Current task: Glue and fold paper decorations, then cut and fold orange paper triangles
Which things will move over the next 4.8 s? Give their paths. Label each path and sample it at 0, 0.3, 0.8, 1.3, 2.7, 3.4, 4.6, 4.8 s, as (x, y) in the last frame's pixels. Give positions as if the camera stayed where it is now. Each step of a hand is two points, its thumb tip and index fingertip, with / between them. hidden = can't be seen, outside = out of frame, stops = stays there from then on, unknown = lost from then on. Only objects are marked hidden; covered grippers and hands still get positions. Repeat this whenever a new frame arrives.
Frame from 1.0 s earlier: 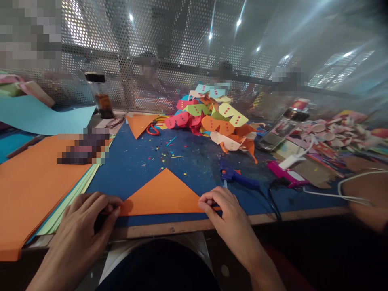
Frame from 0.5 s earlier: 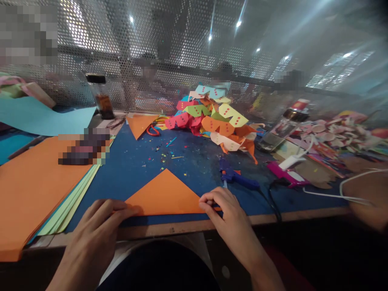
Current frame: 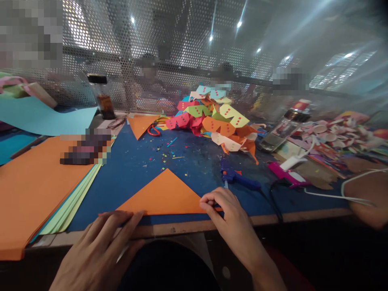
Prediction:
left hand: (136, 243)/(145, 227) (140, 244)/(146, 218) (142, 240)/(152, 216) (145, 237)/(161, 217) (147, 237)/(161, 215) (149, 237)/(163, 214) (143, 234)/(162, 214) (143, 236)/(162, 216)
right hand: (203, 202)/(204, 207) (205, 201)/(204, 207) (207, 201)/(205, 205) (213, 198)/(206, 199) (178, 221)/(169, 212) (181, 224)/(173, 210) (188, 228)/(182, 213) (187, 229)/(184, 214)

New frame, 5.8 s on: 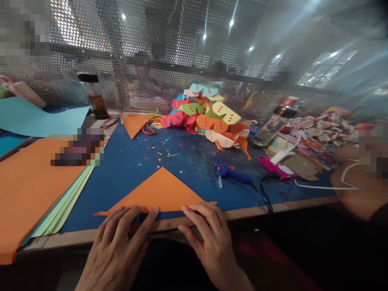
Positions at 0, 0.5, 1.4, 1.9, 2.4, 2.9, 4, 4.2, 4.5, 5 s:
left hand: (140, 231)/(156, 210) (140, 233)/(156, 211) (140, 231)/(156, 210) (139, 232)/(154, 210) (138, 233)/(155, 212) (133, 237)/(145, 212) (116, 232)/(131, 211) stops
right hand: (184, 223)/(183, 208) (185, 224)/(185, 209) (189, 225)/(191, 208) (191, 225)/(193, 209) (191, 223)/(195, 207) (192, 224)/(196, 209) (196, 222)/(203, 208) (197, 222)/(204, 207) (202, 219)/(206, 206) (188, 223)/(180, 208)

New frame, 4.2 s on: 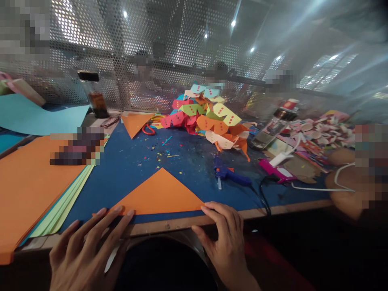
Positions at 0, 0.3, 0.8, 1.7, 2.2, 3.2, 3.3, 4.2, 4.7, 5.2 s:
left hand: (115, 232)/(131, 210) (116, 232)/(131, 211) (116, 232)/(131, 210) (117, 233)/(127, 210) (115, 234)/(127, 212) (143, 213)/(148, 208) (144, 213)/(148, 209) (141, 212)/(146, 217) (143, 209)/(140, 212) (143, 208)/(140, 211)
right hand: (196, 224)/(203, 209) (201, 221)/(205, 207) (187, 224)/(179, 210) (211, 215)/(202, 206) (194, 211)/(192, 209) (186, 205)/(187, 211) (186, 206)/(187, 212) (183, 210)/(185, 214) (183, 207)/(186, 214) (182, 206)/(186, 209)

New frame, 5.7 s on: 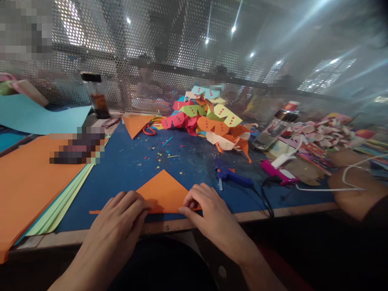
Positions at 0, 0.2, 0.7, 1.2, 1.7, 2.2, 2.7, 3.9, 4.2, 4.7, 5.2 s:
left hand: (148, 210)/(152, 212) (158, 206)/(155, 212) (157, 205)/(151, 212) (152, 205)/(149, 211) (140, 207)/(136, 208) (137, 206)/(132, 208) (131, 208)/(126, 208) (122, 210)/(117, 205) (120, 210)/(119, 204) (119, 210)/(120, 206) (119, 226)/(135, 214)
right hand: (181, 208)/(188, 210) (182, 207)/(187, 209) (189, 206)/(193, 212) (192, 206)/(198, 210) (191, 206)/(199, 210) (191, 207)/(199, 211) (191, 207)/(198, 210) (194, 205)/(201, 211) (197, 204)/(199, 206) (210, 201)/(201, 205) (211, 202)/(202, 206)

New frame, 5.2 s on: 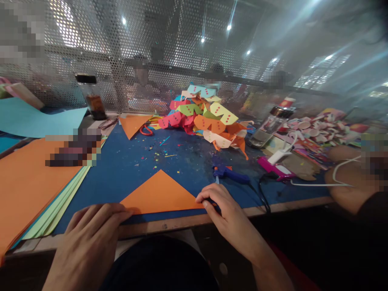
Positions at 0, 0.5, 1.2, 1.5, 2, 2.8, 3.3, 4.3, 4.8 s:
left hand: (116, 226)/(133, 214) (146, 245)/(144, 216) (144, 236)/(154, 209) (146, 237)/(154, 210) (149, 233)/(160, 210) (150, 232)/(163, 212) (148, 231)/(162, 211) (149, 231)/(162, 210) (159, 228)/(173, 207)
right hand: (208, 200)/(199, 204) (208, 200)/(199, 203) (208, 200)/(199, 204) (208, 201)/(199, 204) (208, 200)/(200, 203) (207, 200)/(199, 200) (177, 220)/(167, 209) (195, 219)/(185, 212) (199, 213)/(191, 212)

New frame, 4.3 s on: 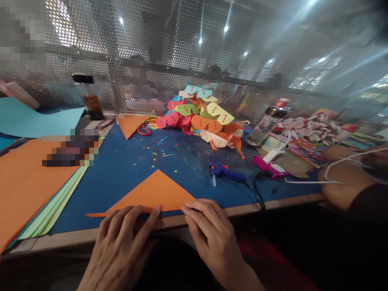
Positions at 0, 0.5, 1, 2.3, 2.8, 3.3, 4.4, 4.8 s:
left hand: (147, 229)/(160, 208) (156, 225)/(171, 205) (161, 225)/(177, 206) (170, 227)/(178, 207) (171, 227)/(179, 208) (168, 227)/(177, 208) (118, 239)/(132, 214) (110, 235)/(124, 214)
right hand: (192, 217)/(182, 210) (196, 211)/(188, 209) (201, 204)/(195, 205) (206, 201)/(205, 200) (216, 201)/(206, 199) (200, 216)/(184, 208) (207, 214)/(192, 207) (208, 214)/(193, 207)

